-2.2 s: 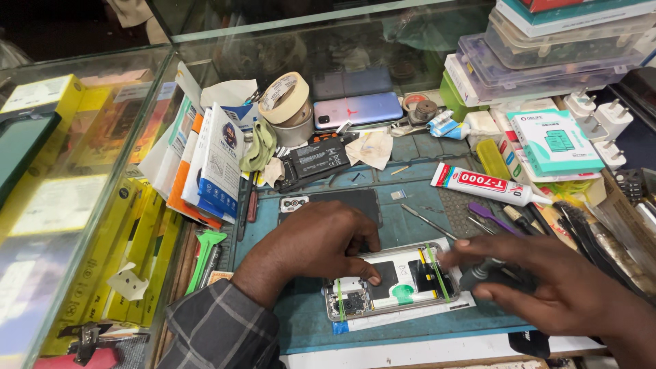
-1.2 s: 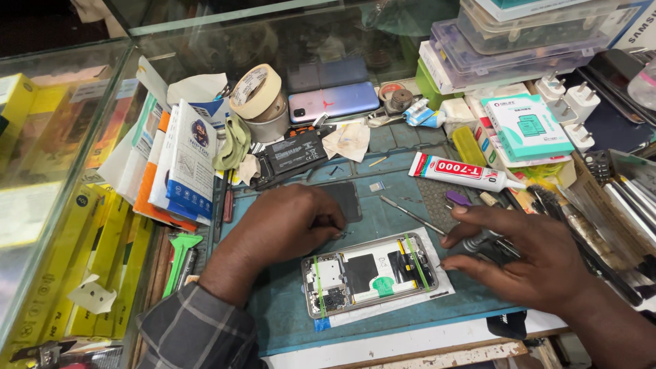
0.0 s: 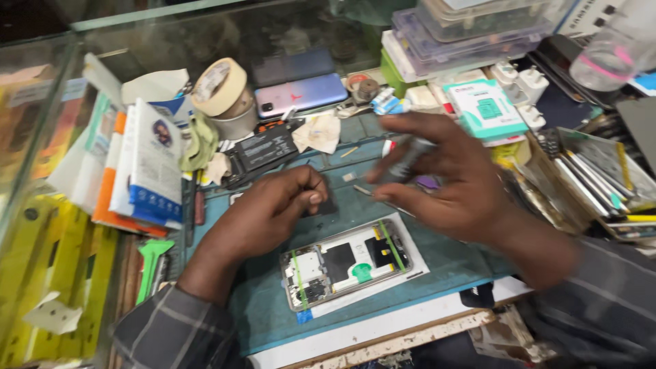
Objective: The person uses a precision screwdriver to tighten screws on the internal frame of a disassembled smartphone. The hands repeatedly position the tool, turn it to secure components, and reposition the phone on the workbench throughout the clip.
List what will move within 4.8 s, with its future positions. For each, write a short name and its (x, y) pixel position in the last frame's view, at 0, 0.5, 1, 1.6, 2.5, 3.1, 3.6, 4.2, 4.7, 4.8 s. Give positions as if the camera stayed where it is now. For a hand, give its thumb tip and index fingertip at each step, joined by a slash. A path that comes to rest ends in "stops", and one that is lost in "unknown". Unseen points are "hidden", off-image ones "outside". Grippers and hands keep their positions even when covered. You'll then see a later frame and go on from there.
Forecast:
grey precision screwdriver: (403, 167) (366, 167) (364, 169) (364, 171) (419, 199) (417, 202) (412, 207) stops
left hand: (320, 197)/(320, 200) (325, 202)/(325, 209) (326, 199)/(328, 207) (325, 199)/(326, 209) (354, 289)/(347, 224) (349, 286)/(347, 227) (344, 285)/(345, 228) (300, 223)/(305, 215) (308, 230)/(313, 220) (308, 230)/(313, 220)
right hand: (382, 198)/(390, 126) (355, 190)/(355, 129) (357, 188)/(353, 134) (356, 191)/(350, 141) (411, 223)/(402, 173) (409, 224)/(402, 177) (404, 230)/(387, 177) stops

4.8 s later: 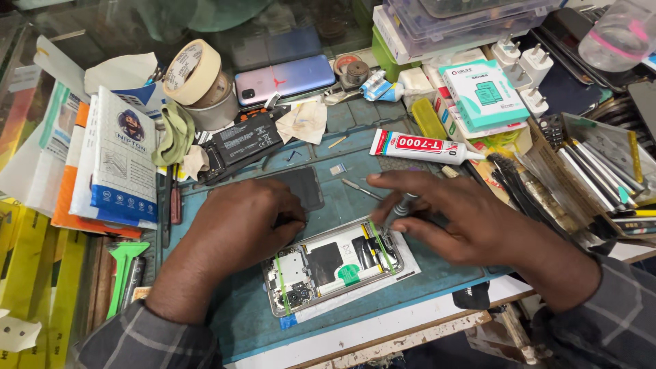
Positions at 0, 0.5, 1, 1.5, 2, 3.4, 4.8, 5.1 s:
left hand: (294, 230)/(300, 219) (291, 227)/(291, 221) (300, 203)/(293, 199) (308, 232)/(307, 222) (321, 232)/(311, 226) (344, 222)/(338, 238) (312, 236)/(306, 223) (305, 246)/(297, 227)
right hand: (392, 232)/(374, 174) (394, 234)/(375, 174) (394, 231)/(374, 166) (394, 237)/(375, 182) (392, 232)/(375, 178) (393, 225)/(419, 187) (400, 230)/(408, 172) (403, 237)/(389, 179)

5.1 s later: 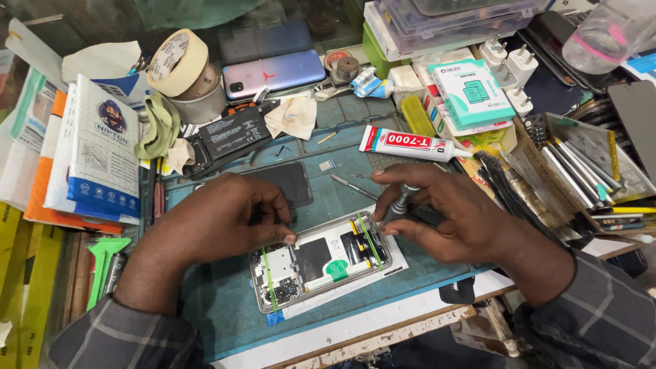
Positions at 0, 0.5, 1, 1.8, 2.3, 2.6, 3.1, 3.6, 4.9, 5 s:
grey precision screwdriver: (399, 206) (393, 218) (392, 218) (401, 216) (398, 216) (393, 220) (390, 220) (441, 211) (475, 283) (439, 239)
left hand: (294, 242)/(285, 222) (293, 250)/(288, 229) (290, 249)/(284, 237) (285, 250)/(285, 237) (285, 250)/(285, 237) (284, 251)/(284, 238) (288, 243)/(286, 234) (274, 227)/(280, 217) (265, 233)/(266, 226) (258, 234)/(258, 227)
right hand: (392, 232)/(378, 174) (386, 244)/(370, 194) (387, 243)/(370, 191) (389, 242)/(374, 195) (389, 246)/(373, 195) (390, 246)/(369, 200) (386, 243)/(366, 204) (427, 237)/(404, 193) (450, 304)/(444, 292) (418, 261)/(408, 245)

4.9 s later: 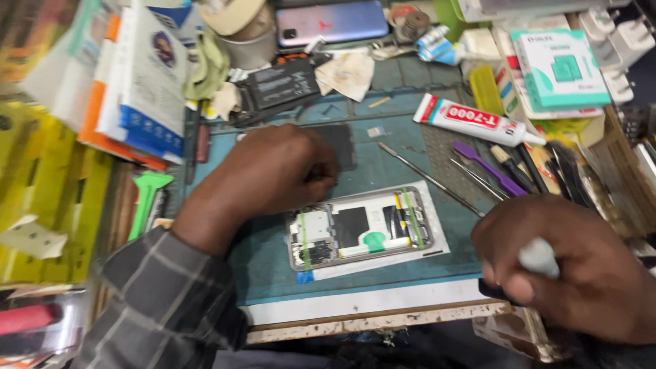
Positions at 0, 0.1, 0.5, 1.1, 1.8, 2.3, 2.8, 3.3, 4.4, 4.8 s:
grey precision screwdriver: (537, 258) (503, 212) (428, 120) (371, 105) (370, 115) (369, 117) (374, 117) (356, 131) (314, 173) (311, 178)
left hand: (321, 186)/(323, 179) (315, 185)/(315, 179) (320, 152)/(313, 155) (323, 162)/(332, 159) (332, 158)/(341, 164) (330, 149)/(338, 157) (327, 141)/(338, 147) (310, 159)/(319, 161) (285, 205)/(286, 199) (286, 203)/(290, 198)
right hand: (506, 275)/(500, 264) (476, 231)/(467, 215) (413, 108)/(399, 96) (365, 123)/(382, 44) (362, 136)/(378, 72) (363, 138)/(377, 80) (362, 133)/(389, 92) (348, 152)/(356, 98) (318, 191)/(300, 147) (311, 199)/(295, 155)

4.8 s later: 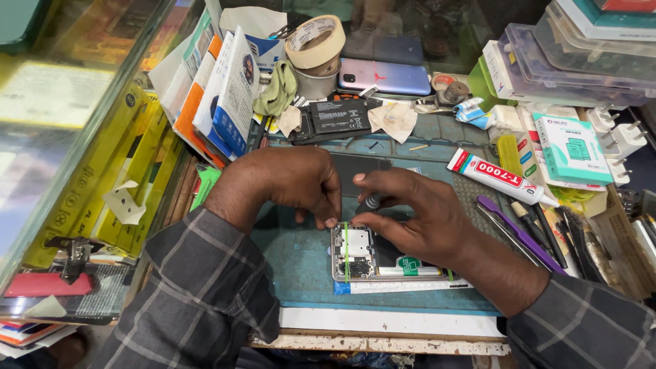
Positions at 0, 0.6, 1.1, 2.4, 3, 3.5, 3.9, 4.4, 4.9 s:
grey precision screwdriver: (369, 204) (371, 201) (372, 196) (369, 206) (433, 154) (439, 150) (436, 153) (433, 154) (429, 159)
left hand: (329, 225)/(331, 221) (332, 226)/(333, 222) (331, 225)/(333, 224) (330, 223)/(332, 221) (339, 215)/(342, 212) (374, 216)/(384, 213) (375, 210)/(380, 204) (371, 205)/(376, 201) (369, 206)/(374, 202)
right hand: (362, 225)/(362, 179) (365, 221)/(360, 170) (368, 216)/(361, 157) (362, 224)/(352, 174) (416, 166)/(435, 115) (421, 160)/(439, 108) (419, 163)/(439, 107) (416, 165)/(434, 111) (415, 169)/(429, 117)

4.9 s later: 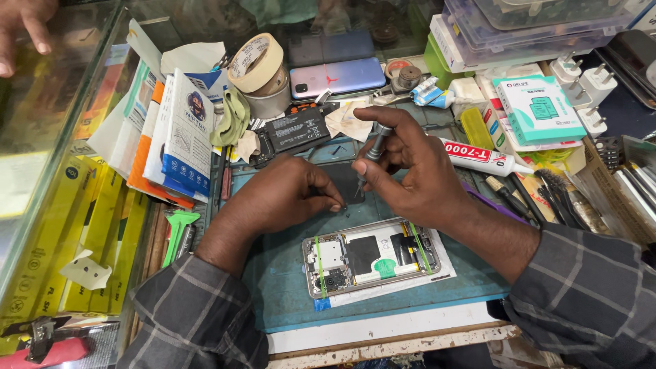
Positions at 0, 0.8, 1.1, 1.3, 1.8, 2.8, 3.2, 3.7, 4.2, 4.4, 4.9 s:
grey precision screwdriver: (373, 153) (381, 144) (380, 145) (378, 146) (373, 148) (367, 160) (352, 244) (346, 254) (345, 262) stops
left hand: (333, 209)/(338, 204) (340, 185)/(349, 150) (340, 188)/(353, 150) (340, 188)/(353, 148) (336, 190)/(353, 146) (339, 197)/(353, 157) (313, 252)/(316, 223) (307, 253)/(313, 223) stops
right hand: (363, 166)/(362, 112) (372, 157)/(382, 96) (371, 157)/(380, 97) (370, 159)/(378, 98) (367, 164)/(371, 102) (359, 178)/(361, 113) (353, 261)/(330, 217) (347, 272)/(321, 242) (345, 284)/(319, 249) (347, 281)/(316, 246) (350, 288)/(318, 243)

